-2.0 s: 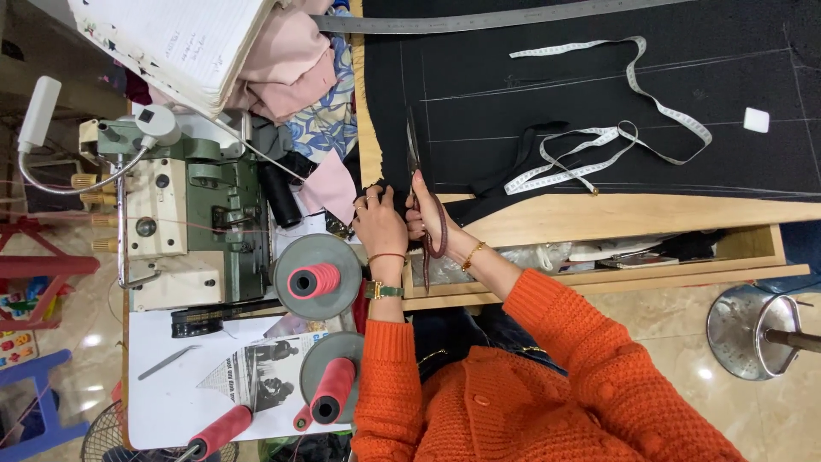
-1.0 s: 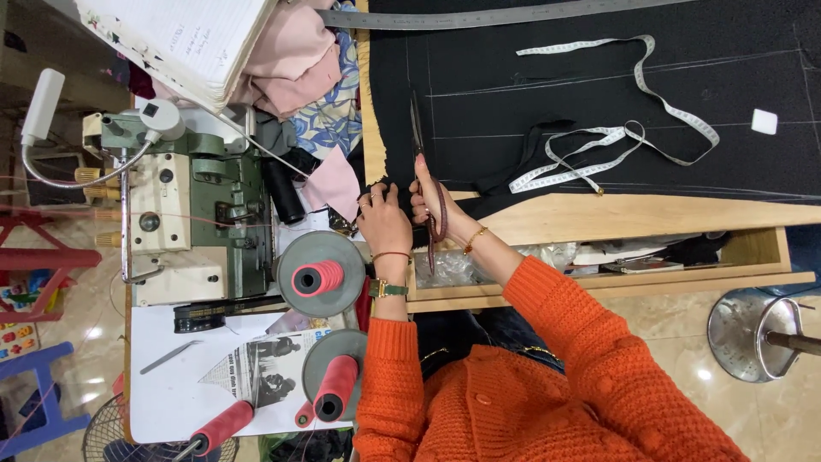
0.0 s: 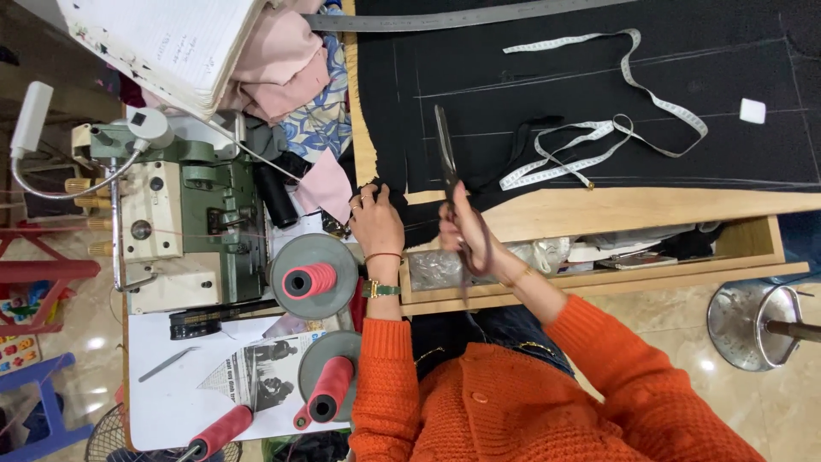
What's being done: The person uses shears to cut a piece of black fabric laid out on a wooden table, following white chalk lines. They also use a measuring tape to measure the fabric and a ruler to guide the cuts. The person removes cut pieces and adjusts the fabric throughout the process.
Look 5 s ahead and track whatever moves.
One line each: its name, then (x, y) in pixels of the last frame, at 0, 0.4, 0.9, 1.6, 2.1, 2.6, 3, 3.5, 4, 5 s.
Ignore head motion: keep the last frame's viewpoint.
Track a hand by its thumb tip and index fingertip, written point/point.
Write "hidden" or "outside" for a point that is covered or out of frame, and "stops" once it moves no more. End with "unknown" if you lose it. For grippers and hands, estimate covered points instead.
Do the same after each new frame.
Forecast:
large tailor's shears: (455, 199) (535, 261) (552, 269) (592, 263) (588, 262) (608, 262) (639, 257) (713, 239) (650, 240) (627, 211)
white measuring tape: (618, 123) (618, 123) (618, 123) (618, 123) (609, 138) (534, 159) (458, 153) (460, 156) (313, 151) (293, 164)
black fabric scrap strip: (430, 212) (443, 211) (426, 219) (373, 206) (367, 213) stops
chalk-marked black trouser panel: (622, 109) (622, 109) (622, 109) (622, 109) (622, 109) (622, 109) (622, 109) (622, 109) (622, 109) (653, 132)
left hand: (389, 206)/(384, 189) (422, 222)/(381, 187) (486, 227)/(475, 184) (349, 200)/(309, 201) (511, 226)/(494, 199) (362, 163)/(353, 149) (501, 184)/(478, 151) (528, 150)/(524, 139) (306, 149)/(295, 144) (479, 134)/(468, 126)
right hand: (459, 182)/(442, 215) (534, 267)/(521, 283) (555, 278)/(535, 293) (595, 270)/(575, 281) (592, 271)/(572, 282) (613, 272)/(590, 280) (640, 269)/(621, 271) (710, 243)/(686, 246) (649, 247)/(634, 252) (621, 224)/(614, 221)

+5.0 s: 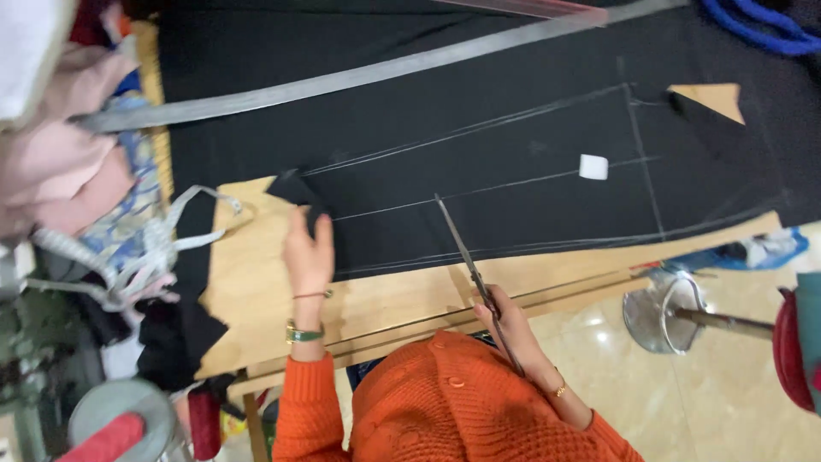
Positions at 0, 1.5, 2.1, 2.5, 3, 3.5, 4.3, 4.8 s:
large tailor's shears: (481, 285) (603, 227) (598, 240) (642, 213) (775, 163) (783, 124) (736, 142) (774, 133)
chalk-marked black trouser panel: (513, 186) (464, 190) (493, 172) (644, 169) stops
left hand: (323, 216)/(313, 207) (283, 250)/(252, 244) (539, 221)/(533, 183) (550, 206)/(529, 171) (653, 217)/(640, 182) (644, 224)/(637, 202) (648, 229)/(644, 211) (650, 225)/(639, 216)
right hand: (473, 302)/(472, 293) (596, 240)/(593, 232) (593, 260)/(586, 250) (645, 235)/(629, 225) (798, 159)/(759, 185) outside/(817, 141) (768, 142)/(722, 157) (809, 132)/(752, 149)

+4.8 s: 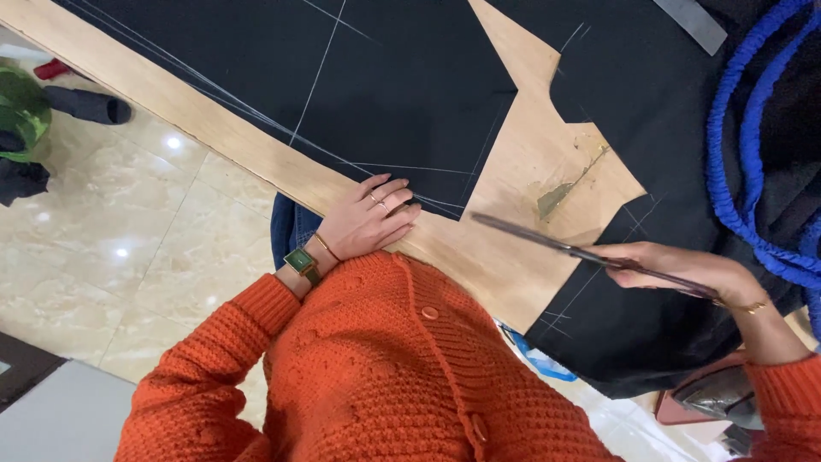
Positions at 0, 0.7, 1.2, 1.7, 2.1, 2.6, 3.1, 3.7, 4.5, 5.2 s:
large tailor's shears: (590, 257) (592, 225) (557, 236) (554, 234) (556, 237) (556, 241) (581, 264) (568, 237) (547, 290) (555, 257)
chalk-marked black trouser panel: (340, 83) (340, 83) (340, 83) (340, 83) (340, 83) (340, 83) (340, 83) (340, 83) outside outside
left hand: (414, 226)/(417, 209) (417, 229)/(424, 210) (414, 226)/(419, 214) (415, 225)/(420, 214) (415, 226)/(420, 214) (414, 226)/(419, 214) (418, 230)/(429, 199) (424, 232)/(433, 200) (502, 94)/(538, 29) (471, 145)/(481, 94)
right hand: (606, 281)/(566, 255) (631, 239)/(608, 264) (582, 257)/(573, 264) (573, 255)/(536, 241) (572, 254)/(557, 262) (572, 254)/(589, 255) (603, 294)/(572, 257) (565, 263)/(569, 224) (524, 312)/(531, 271) (528, 286)/(536, 254)

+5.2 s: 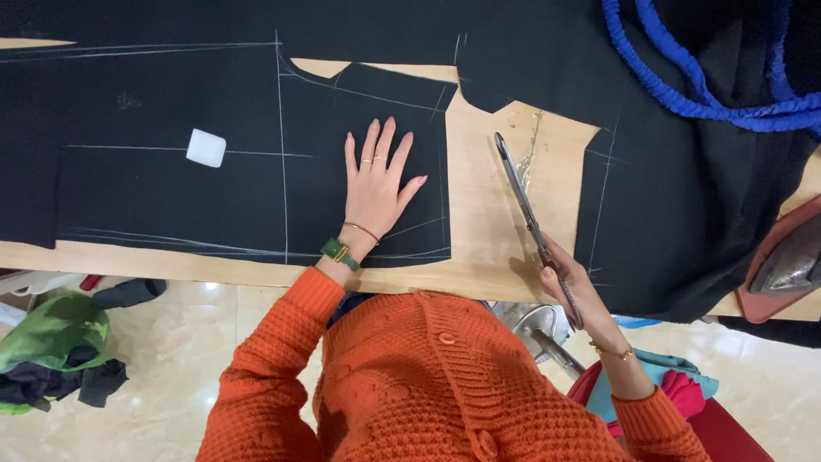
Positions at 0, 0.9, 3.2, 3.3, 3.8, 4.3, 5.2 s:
large tailor's shears: (536, 234) (537, 246) (518, 169) stops
chalk-marked black trouser panel: (231, 154) (231, 154) (231, 154) (231, 154) (271, 149) (299, 161) (367, 177)
white tailor's chalk: (205, 148) (205, 148) (205, 148) (205, 148) (210, 151) (325, 163) (467, 165)
left hand: (428, 175)/(413, 134) (467, 145)/(446, 90) (381, 129)/(370, 79) (248, 129)/(229, 92) outside (120, 167)/(110, 122) (226, 181)/(223, 135)
right hand: (539, 264)/(535, 232) (542, 279)/(531, 240) (226, 189)/(216, 151) (211, 188)/(203, 147) (209, 166)/(225, 143) (329, 171)/(338, 152) (421, 180)/(449, 167)

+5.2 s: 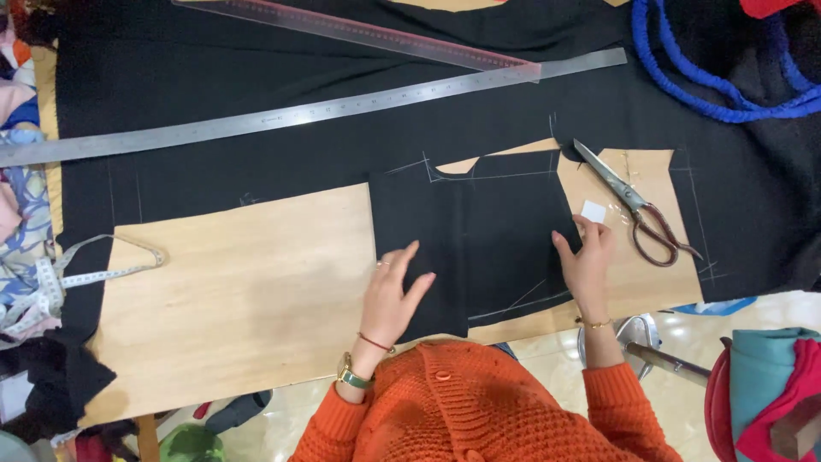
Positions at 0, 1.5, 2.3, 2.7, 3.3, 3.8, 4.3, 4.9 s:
large tailor's shears: (635, 205) (635, 205) (635, 205) (636, 207) (630, 194) (528, 78) (468, 21) (481, 15)
chalk-marked black trouser panel: (472, 244) (478, 191) hidden hidden hidden hidden hidden hidden
large black fabric sheet: (410, 115) (410, 115) (410, 115) (410, 115) (423, 118) (391, 199) (389, 190) (389, 190)
long steel ruler: (314, 113) (314, 113) (314, 113) (314, 113) (314, 113) (314, 113) (314, 113) (377, 160)
left hand: (432, 277)/(417, 243) (396, 253)/(394, 233) (368, 250)/(350, 217) (370, 212)/(343, 179) (336, 190)/(340, 179) (389, 280)/(386, 274) (384, 280)/(357, 265) (325, 277)/(293, 266)
right hand: (556, 233)/(577, 217) (481, 159)/(474, 164) (491, 176)/(502, 147) (627, 234)/(654, 204) (646, 239)/(655, 201) (550, 106)/(550, 71) (499, 39)/(496, 6) (486, 171)/(469, 145)

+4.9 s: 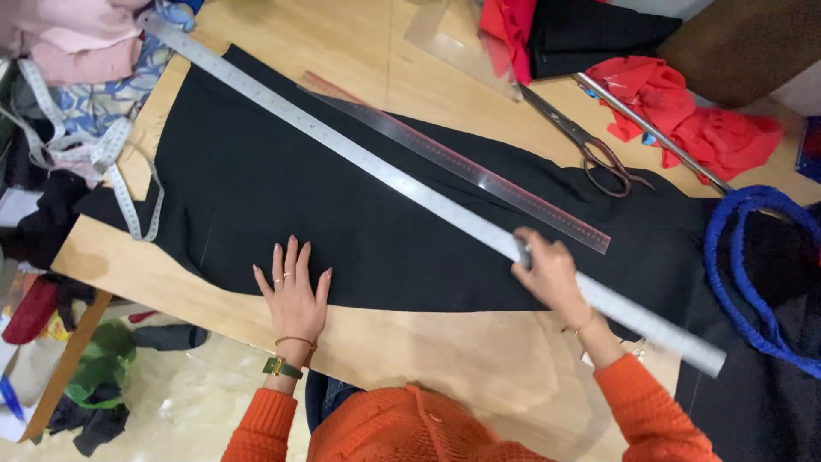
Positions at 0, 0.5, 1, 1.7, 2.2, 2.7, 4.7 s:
large black fabric sheet: (423, 225) (423, 225) (423, 225) (423, 225) (423, 225) (423, 225) (467, 227)
white tailor's chalk: (589, 358) (589, 358) (589, 358) (589, 358) (590, 352) (589, 320) (543, 7)
long steel ruler: (430, 199) (420, 159) (498, 94) (491, 78) stops
clear red plastic ruler: (455, 163) (424, 134) (500, 61) (495, 50) stops
right hand: (517, 264)/(516, 233) (528, 220)/(533, 194) (584, 125)/(598, 108) (584, 335)/(618, 316) (575, 353)/(594, 345) (586, 314)/(596, 302) (719, 376)/(725, 385)

